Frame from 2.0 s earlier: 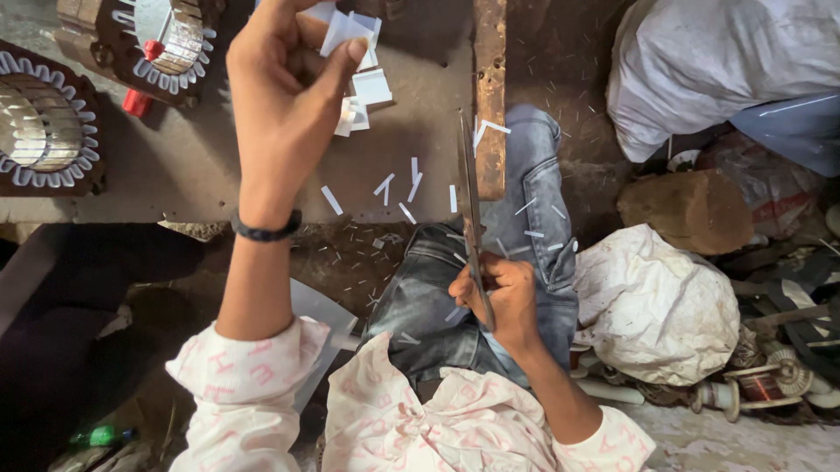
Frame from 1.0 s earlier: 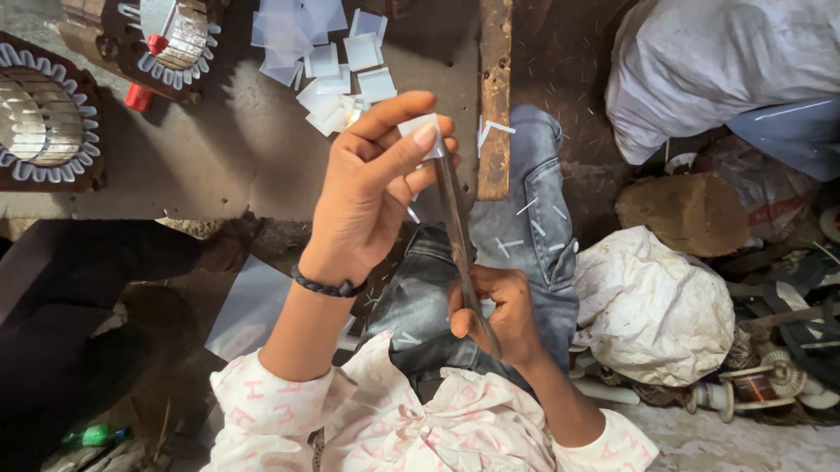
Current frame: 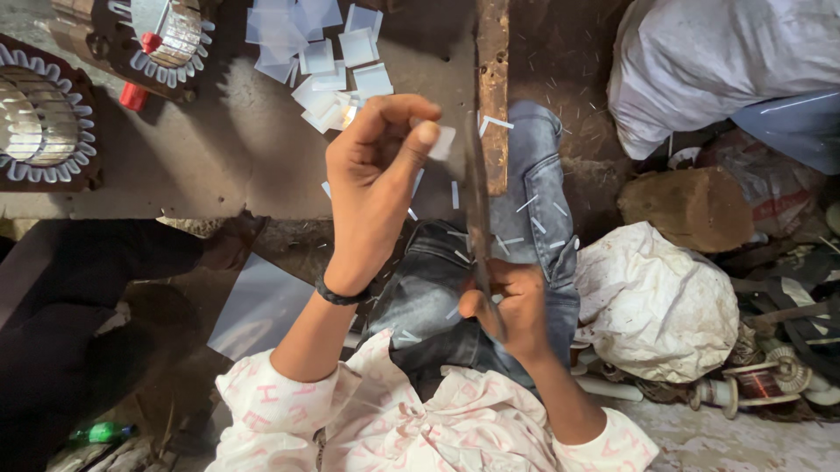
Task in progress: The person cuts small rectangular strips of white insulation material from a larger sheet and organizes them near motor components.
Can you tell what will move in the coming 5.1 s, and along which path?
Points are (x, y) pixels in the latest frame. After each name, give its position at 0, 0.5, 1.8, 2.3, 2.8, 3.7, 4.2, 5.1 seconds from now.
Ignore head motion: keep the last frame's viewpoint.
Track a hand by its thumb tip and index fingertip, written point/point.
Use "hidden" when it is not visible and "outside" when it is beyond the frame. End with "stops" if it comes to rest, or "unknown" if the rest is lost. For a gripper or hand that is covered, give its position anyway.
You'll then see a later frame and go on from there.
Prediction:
large metal scissors: (478, 229) (472, 237) (472, 229) (478, 222) (486, 223) (454, 248) (450, 246) (468, 237)
small white insulation square: (438, 142) (426, 132) (398, 77) hidden hidden hidden hidden hidden
small white insulation square: (373, 81) (373, 81) (373, 81) (373, 81) (430, 217) (399, 132) (404, 137) (419, 146)
left hand: (434, 128)/(430, 120) (414, 127)/(427, 101) (391, 96)/(393, 61) (385, 97)/(368, 71) (415, 230)/(423, 210) (390, 139)/(396, 103) (403, 139)/(405, 100) (416, 131)/(410, 119)
right hand: (457, 308)/(472, 298) (458, 322)/(468, 305) (454, 298)/(472, 297) (463, 283)/(469, 292) (466, 286)/(473, 292) (455, 338)/(461, 320) (451, 339)/(461, 319) (453, 316)/(469, 306)

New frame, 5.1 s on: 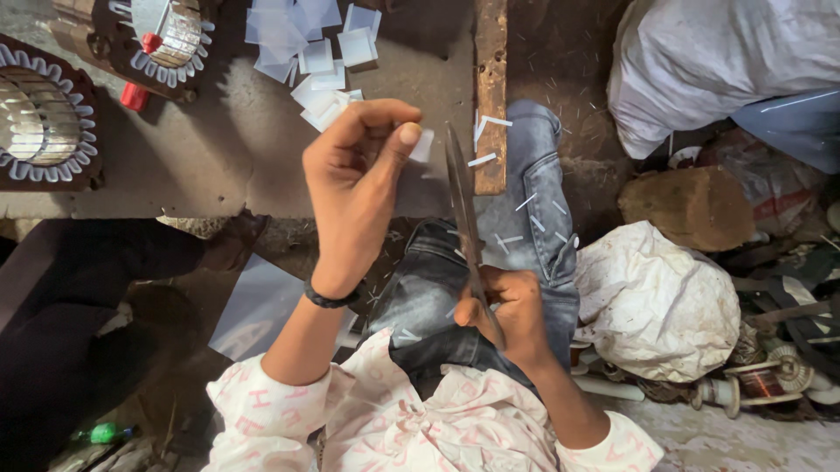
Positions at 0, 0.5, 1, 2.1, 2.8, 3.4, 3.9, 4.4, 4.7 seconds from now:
large metal scissors: (469, 236) (468, 235) (455, 243) (481, 227) (470, 233) (471, 230) (472, 230) (471, 227) (469, 219)
small white insulation square: (419, 144) (412, 130) (416, 132) (444, 123) (422, 118) (436, 133) (436, 135) (352, 64) (318, 47)
left hand: (416, 130)/(410, 118) (398, 125)/(408, 98) (413, 133)/(420, 97) (424, 127)/(422, 111) (422, 125)/(419, 91) (442, 142)/(436, 109) (443, 145)/(440, 113) (357, 84)/(351, 56) outside/(235, 5)
right hand: (452, 314)/(469, 305) (460, 323)/(467, 309) (451, 331)/(462, 314) (468, 310)/(475, 299) (451, 306)/(466, 294) (441, 293)/(466, 287) (447, 294)/(468, 290) (454, 282)/(469, 291) (461, 276)/(463, 283)

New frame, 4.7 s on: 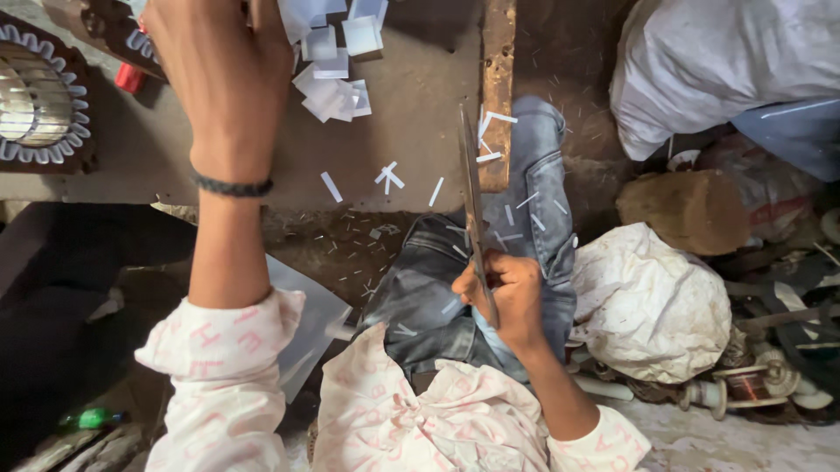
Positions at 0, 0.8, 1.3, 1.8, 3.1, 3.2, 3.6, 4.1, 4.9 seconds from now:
large metal scissors: (474, 220) (475, 224) (475, 223) (473, 228) (466, 232) (465, 232) (477, 223) (467, 232) (465, 236)
small white insulation square: (335, 42) outside stops
small white insulation square: hidden (313, 69) (308, 76) (353, 102) (430, 132) (430, 131) (418, 117) (421, 112) (431, 131)
left hand: outside (326, 68)/(318, 53) (343, 71)/(309, 31) (341, 102)/(348, 73) (440, 134)/(444, 106) (437, 129)/(442, 103) (416, 110)/(417, 96) (418, 112)/(423, 89) (437, 131)/(442, 105)
right hand: (463, 277)/(465, 284) (455, 279)/(467, 285) (453, 281)/(468, 286) (453, 288)/(469, 292) (447, 303)/(464, 303) (447, 294)/(461, 302) (462, 306)/(475, 297) (459, 319)/(470, 301) (455, 301)/(465, 306)

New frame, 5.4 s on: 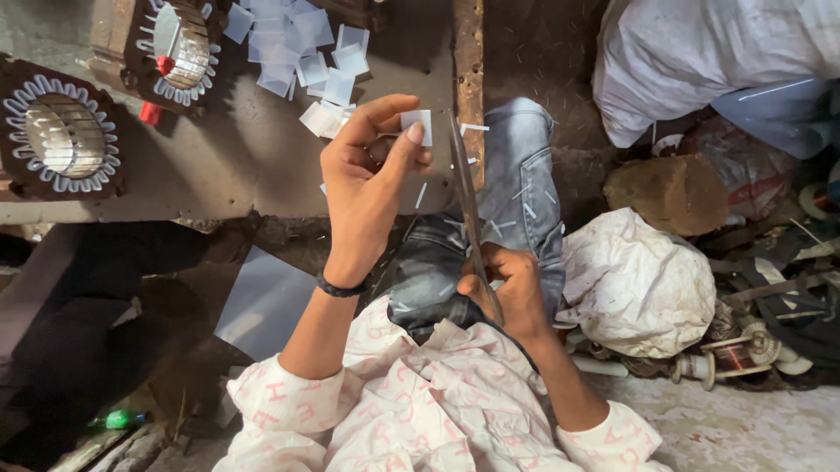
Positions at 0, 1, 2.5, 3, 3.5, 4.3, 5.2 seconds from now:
large metal scissors: (470, 220) (460, 220) (478, 225) (477, 225) (464, 222) (439, 229) (455, 230)
left hand: (415, 131)/(404, 98) (435, 146)/(430, 116) (342, 92)/(334, 60) (337, 79)/(340, 43) (397, 127)/(405, 99) (389, 110)/(396, 85) (424, 136)/(429, 107)
right hand: (457, 289)/(470, 280) (433, 282)/(464, 275) (460, 271)/(472, 281) (461, 276)/(467, 281) (450, 298)/(464, 288) (444, 312)/(452, 295) (452, 306)/(461, 293)

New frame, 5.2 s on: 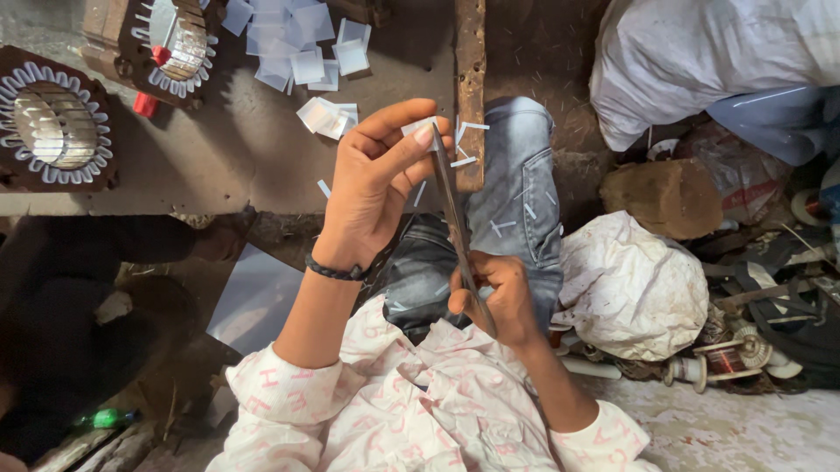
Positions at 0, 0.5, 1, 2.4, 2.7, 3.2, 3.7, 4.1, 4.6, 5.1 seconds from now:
large metal scissors: (454, 229) (453, 228) (464, 223) (470, 219) (464, 220) (460, 216) (463, 217) (462, 220) (473, 223) (479, 224)
small white insulation square: (423, 131) (416, 127) (415, 125) (413, 123) (423, 124) (428, 126) (433, 128) (425, 135) (245, 14) hidden
left hand: (424, 135)/(429, 106) (415, 124)/(423, 107) (404, 124)/(414, 101) (416, 124)/(409, 93) (424, 126)/(422, 97) (434, 139)/(431, 107) (440, 141)/(437, 109) (434, 145)/(431, 115) (256, 24)/outside (314, 81)/(297, 59)
right hand: (450, 306)/(459, 292) (446, 285)/(457, 294) (453, 298)/(463, 290) (453, 288)/(468, 282) (445, 291)/(464, 282) (435, 278)/(465, 272) (439, 275)/(464, 275) (451, 273)/(465, 280) (458, 272)/(468, 281) (466, 273)/(471, 279)

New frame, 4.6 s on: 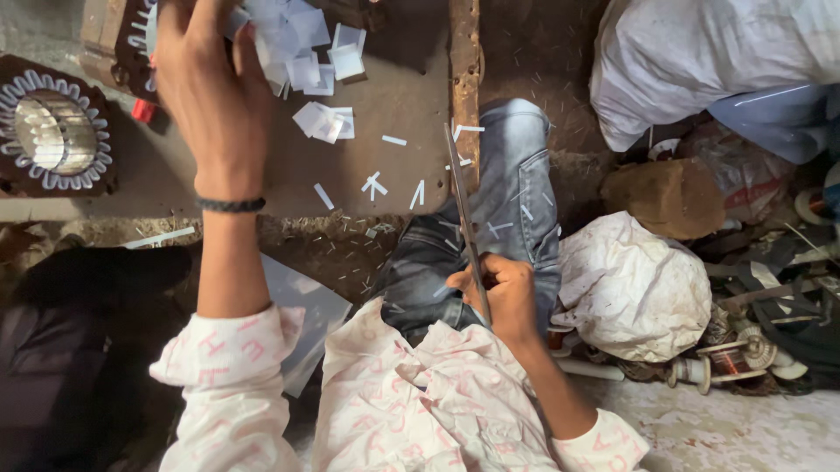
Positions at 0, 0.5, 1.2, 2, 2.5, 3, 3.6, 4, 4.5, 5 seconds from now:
large metal scissors: (466, 226) (473, 227) (472, 226) (471, 223) (463, 225) (445, 232) (451, 228) (455, 226) (449, 231) (434, 226)
small white insulation square: (312, 118) (312, 118) (312, 118) (320, 93) (372, 119) (392, 124) (416, 138) (408, 131) (393, 124) (387, 111)
left hand: (248, 32)/(235, 4) (306, 88)/(289, 66) (297, 81)/(275, 61) (325, 111)/(319, 100) (361, 115)/(366, 92) (385, 122)/(388, 94) (423, 140)/(428, 115) (400, 119)/(393, 115) (392, 122)/(398, 99) (378, 108)/(383, 86)
right hand: (452, 275)/(462, 283) (460, 276)/(465, 282) (452, 273)/(467, 283) (451, 270)/(465, 281) (446, 293)/(462, 287) (440, 306)/(449, 293) (443, 296)/(453, 292) (440, 282)/(453, 292) (442, 304)/(454, 294) (437, 310)/(448, 297)

